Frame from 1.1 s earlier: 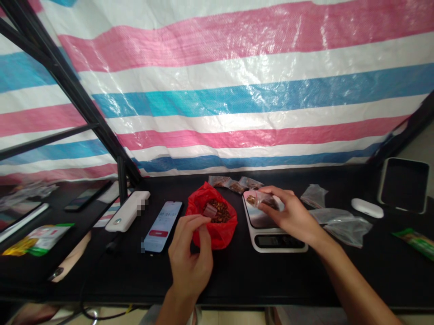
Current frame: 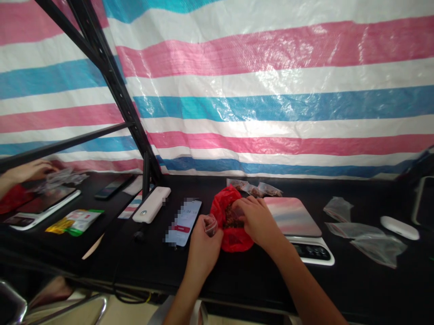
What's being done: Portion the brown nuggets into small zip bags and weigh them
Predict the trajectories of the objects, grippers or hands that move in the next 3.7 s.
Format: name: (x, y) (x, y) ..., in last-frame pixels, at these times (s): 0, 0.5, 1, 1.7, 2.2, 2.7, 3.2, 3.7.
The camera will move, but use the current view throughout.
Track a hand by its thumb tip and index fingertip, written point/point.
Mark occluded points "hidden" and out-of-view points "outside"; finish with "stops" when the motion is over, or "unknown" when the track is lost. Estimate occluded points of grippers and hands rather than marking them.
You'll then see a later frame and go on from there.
small clear zip bag: (210, 226) (211, 220) (215, 222) (219, 219) (217, 220) (219, 220) (210, 219) (236, 232)
small clear scoop cup: (235, 215) (231, 212) (221, 216) (233, 212) (235, 203) (224, 209) (238, 209) hidden
left hand: (220, 228)/(215, 224) (223, 217)/(216, 213) (223, 218)/(220, 214) (229, 221)/(224, 220) (228, 217)/(222, 217) (228, 217)/(224, 215) (219, 210)/(213, 212) (216, 217)/(228, 205)
right hand: (243, 218)/(232, 213) (237, 217)/(229, 208) (231, 216)/(211, 210) (239, 214)/(226, 207) (241, 207)/(230, 198) (236, 210)/(216, 205) (239, 208)/(231, 198) (236, 233)/(233, 227)

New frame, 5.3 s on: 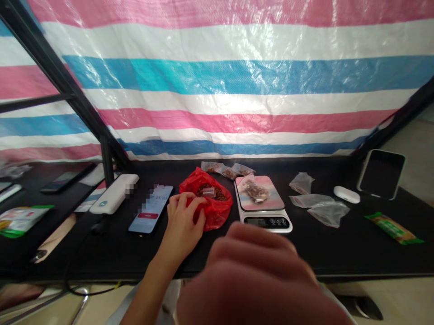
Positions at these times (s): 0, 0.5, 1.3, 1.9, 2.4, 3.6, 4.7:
small clear zip bag: (255, 191) (254, 189) (224, 185) (215, 187) (216, 187) (223, 187) (251, 165)
small clear zip bag: (301, 183) (301, 183) (301, 183) (301, 183) (301, 183) (301, 183) (305, 175)
left hand: (200, 209)/(206, 204) (193, 211)/(202, 207) (219, 174)/(217, 177) (217, 177)/(218, 178) (210, 178)/(213, 178) (215, 176)/(220, 173) (197, 181)/(206, 183)
right hand: (193, 274)/(161, 265) (253, 183)/(255, 174) (228, 174)/(229, 173) (222, 173)/(220, 178) (221, 175)/(219, 179) (229, 171)/(229, 176) (276, 173)/(276, 168)

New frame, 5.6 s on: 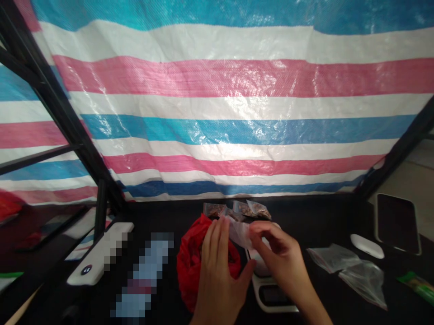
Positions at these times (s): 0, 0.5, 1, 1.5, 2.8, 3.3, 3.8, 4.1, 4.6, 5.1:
small clear zip bag: (239, 233) (175, 245) (187, 256) (186, 262) (187, 265) (180, 258) (193, 255) (202, 257) (188, 256) (209, 276)
small clear scoop cup: (215, 250) (215, 250) (216, 246) (221, 273) (225, 256) (215, 251) (213, 239) (206, 247) (220, 234) (226, 260)
red plastic bag of nuggets: (202, 259) (202, 259) (202, 259) (202, 259) (216, 268) (212, 265) (215, 262) (215, 262) (215, 262) (213, 255)
left hand: (243, 254)/(227, 222) (182, 242)/(179, 232) (190, 261)/(187, 255) (202, 270)/(191, 261) (201, 278)/(192, 260) (197, 268)/(190, 251) (194, 259)/(192, 236) (201, 258)/(206, 245) (195, 246)/(194, 248) (206, 282)/(208, 271)
right hand: (251, 232)/(249, 231) (221, 235)/(216, 234) (227, 250)/(211, 242) (229, 284)/(211, 281) (233, 265)/(215, 253) (221, 259)/(208, 246) (220, 246)/(211, 230) (216, 253)/(197, 248) (227, 240)/(212, 232) (237, 265)/(216, 257)

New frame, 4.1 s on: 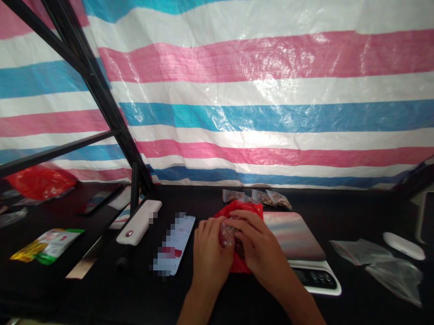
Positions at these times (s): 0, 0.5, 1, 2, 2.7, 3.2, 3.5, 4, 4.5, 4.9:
small clear zip bag: (226, 234) (215, 231) (231, 251) (215, 236) (221, 237) (222, 238) (215, 236) (207, 232) (204, 232) (213, 233)
small clear scoop cup: (232, 224) (244, 215) (248, 239) (241, 237) (234, 224) (230, 223) (242, 224) (239, 233) (229, 235) (230, 222)
red plastic bag of nuggets: (240, 237) (240, 237) (235, 233) (237, 234) (237, 237) (237, 237) (237, 237) (234, 236) stops
left hand: (225, 235)/(229, 224) (220, 224)/(219, 225) (229, 255)/(231, 246) (222, 245)/(218, 234) (224, 235)/(225, 233) (226, 234)/(225, 233) (222, 233)/(219, 234) (219, 229)/(213, 228) (217, 227)/(210, 226) (222, 227)/(219, 228)
right hand: (241, 231)/(223, 224) (251, 221)/(236, 212) (258, 245)/(237, 236) (246, 240)/(234, 231) (243, 230)/(232, 218) (243, 226)/(226, 219) (250, 229)/(236, 220) (246, 236)/(232, 229) (237, 238)/(226, 228) (237, 228)/(230, 217)

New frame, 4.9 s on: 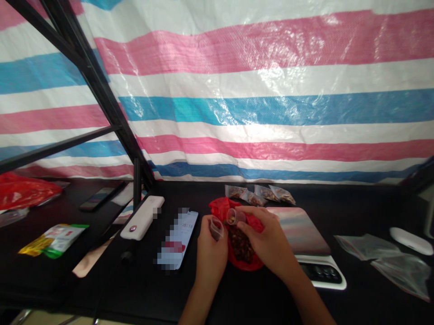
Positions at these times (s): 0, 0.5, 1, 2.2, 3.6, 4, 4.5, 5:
small clear zip bag: (216, 228) (222, 233) (220, 237) (224, 238) (229, 231) (284, 227) (308, 237) (308, 237)
small clear scoop cup: (233, 217) (231, 216) (242, 233) (233, 227) hidden hidden hidden hidden
left hand: (225, 222)/(221, 223) (225, 230)/(226, 226) (220, 230)/(222, 226) (229, 236)/(228, 232) (233, 228)/(222, 216) (268, 240)/(255, 218) (254, 234)/(259, 228) (254, 233)/(263, 233)
right hand: (240, 223)/(233, 212) (243, 219)/(228, 217) (252, 238)/(236, 232) (242, 228)/(228, 221) (245, 234)/(239, 237) (298, 210)/(296, 209) (325, 209)/(315, 203) (335, 209)/(325, 206)

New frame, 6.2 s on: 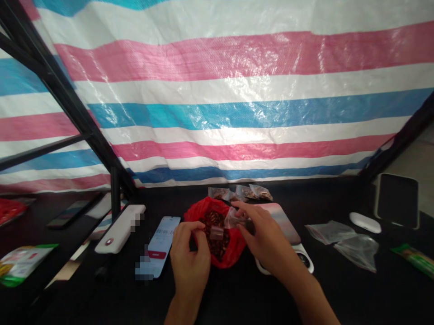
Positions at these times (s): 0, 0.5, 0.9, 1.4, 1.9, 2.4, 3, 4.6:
small clear zip bag: (236, 218) (214, 225) (224, 219) (223, 221) (186, 222) (193, 235) (192, 229) (209, 249)
left hand: (200, 228)/(206, 229) (207, 223)/(211, 218) (209, 222)/(207, 211) (209, 222)/(210, 221) (193, 213)/(190, 213) (204, 233)/(196, 229) (204, 229)/(196, 222) (215, 243)/(208, 244)
right hand: (242, 222)/(232, 204) (221, 224)/(207, 214) (227, 226)/(221, 210) (228, 226)/(220, 213) (213, 235)/(206, 219) (222, 234)/(208, 228) (219, 230)/(209, 221) (229, 233)/(212, 226)

